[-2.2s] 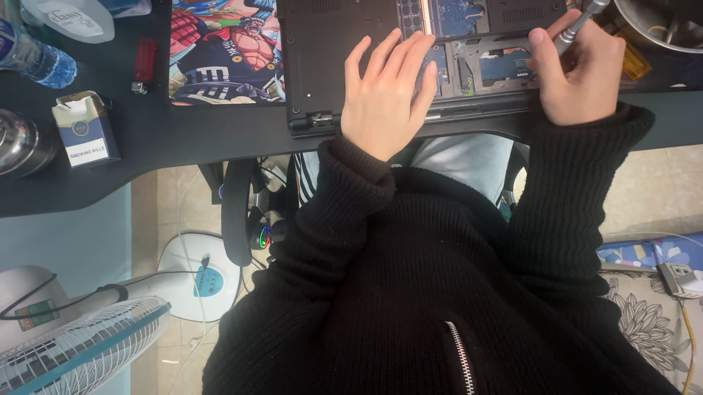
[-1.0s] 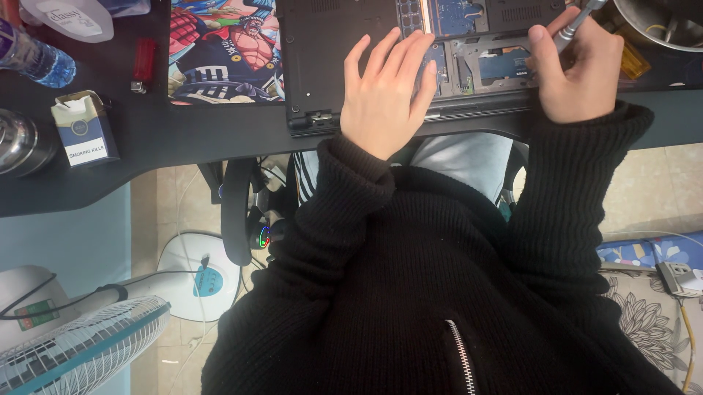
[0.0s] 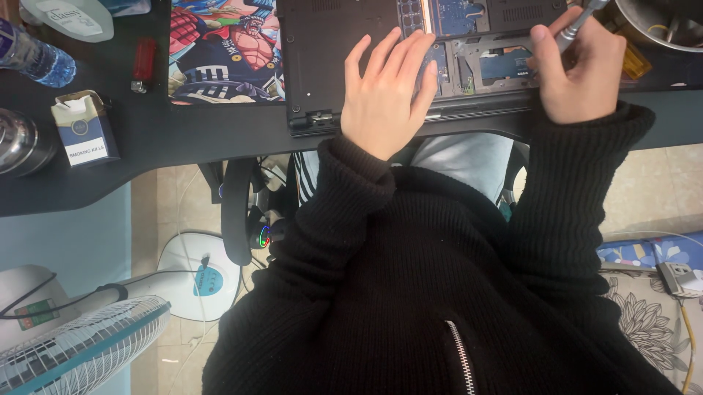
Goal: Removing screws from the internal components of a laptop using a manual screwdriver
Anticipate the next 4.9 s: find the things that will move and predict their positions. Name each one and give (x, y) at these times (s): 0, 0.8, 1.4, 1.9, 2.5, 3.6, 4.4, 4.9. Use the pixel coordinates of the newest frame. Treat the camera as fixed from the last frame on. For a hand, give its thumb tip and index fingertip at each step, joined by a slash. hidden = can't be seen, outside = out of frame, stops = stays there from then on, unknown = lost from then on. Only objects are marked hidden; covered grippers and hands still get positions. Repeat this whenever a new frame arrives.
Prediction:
silver precision screwdriver: (569, 33) (568, 33) (569, 32) (569, 33) (574, 33) (542, 38) stops
right hand: (537, 22)/(543, 48) (535, 23)/(542, 48) (537, 21)/(541, 47) (537, 22)/(542, 48) (547, 16)/(552, 44) (515, 34)/(522, 52) stops

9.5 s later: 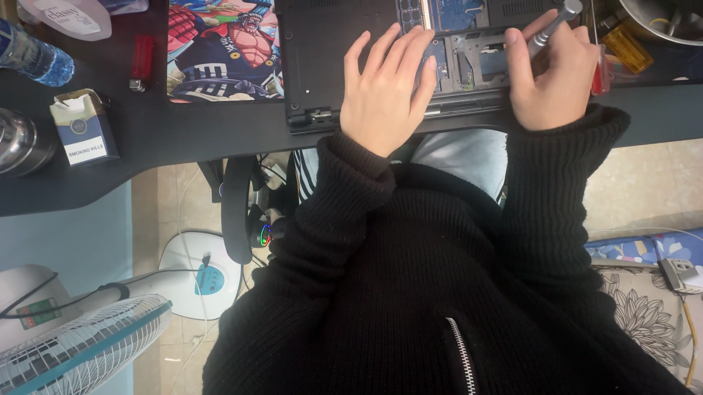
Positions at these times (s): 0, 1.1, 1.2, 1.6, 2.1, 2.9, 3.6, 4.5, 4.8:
silver precision screwdriver: (543, 38) (540, 39) (539, 39) (540, 39) (540, 39) (539, 38) (539, 39) (564, 35) (543, 11)
right hand: (513, 32)/(521, 50) (512, 32)/(521, 51) (512, 33)/(520, 51) (512, 33)/(522, 51) (511, 33)/(520, 51) (512, 33)/(519, 51) (511, 33)/(520, 52) (531, 20)/(535, 37) (518, 1)/(521, 18)

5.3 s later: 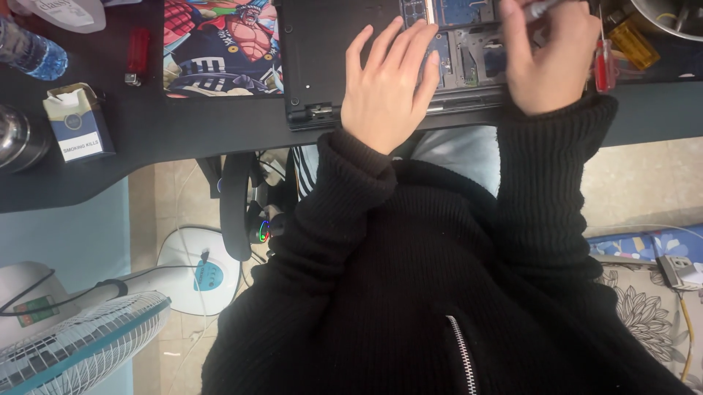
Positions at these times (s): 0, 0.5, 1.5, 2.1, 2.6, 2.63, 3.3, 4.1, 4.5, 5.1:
silver precision screwdriver: (536, 11) (510, 4) stops
right hand: (509, 2)/(513, 20) (482, 2)/(501, 15) outside/(493, 5) stops

